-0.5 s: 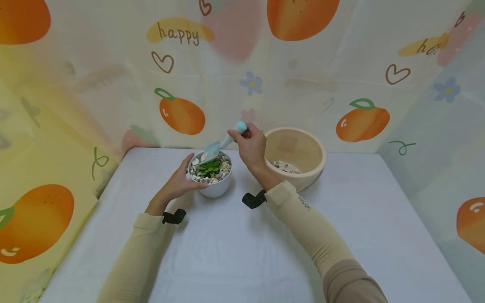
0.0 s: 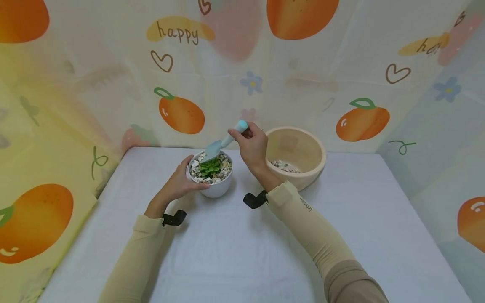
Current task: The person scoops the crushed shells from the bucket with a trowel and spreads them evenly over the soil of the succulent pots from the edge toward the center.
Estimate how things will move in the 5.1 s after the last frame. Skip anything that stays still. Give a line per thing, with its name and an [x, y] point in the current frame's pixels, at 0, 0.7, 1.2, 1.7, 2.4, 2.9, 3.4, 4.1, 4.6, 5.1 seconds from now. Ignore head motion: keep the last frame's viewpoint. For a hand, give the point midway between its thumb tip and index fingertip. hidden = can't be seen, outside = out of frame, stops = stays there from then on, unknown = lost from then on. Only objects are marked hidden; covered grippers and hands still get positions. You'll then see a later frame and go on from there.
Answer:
light blue trowel: [222, 144] [224, 143] [229, 139] [244, 134] [280, 126] [295, 128] [296, 138] [292, 148] [288, 152] [289, 155]
right hand: [228, 129] [228, 128] [234, 123] [256, 116] [296, 104] [310, 106] [309, 116] [299, 129] [292, 136] [296, 137]

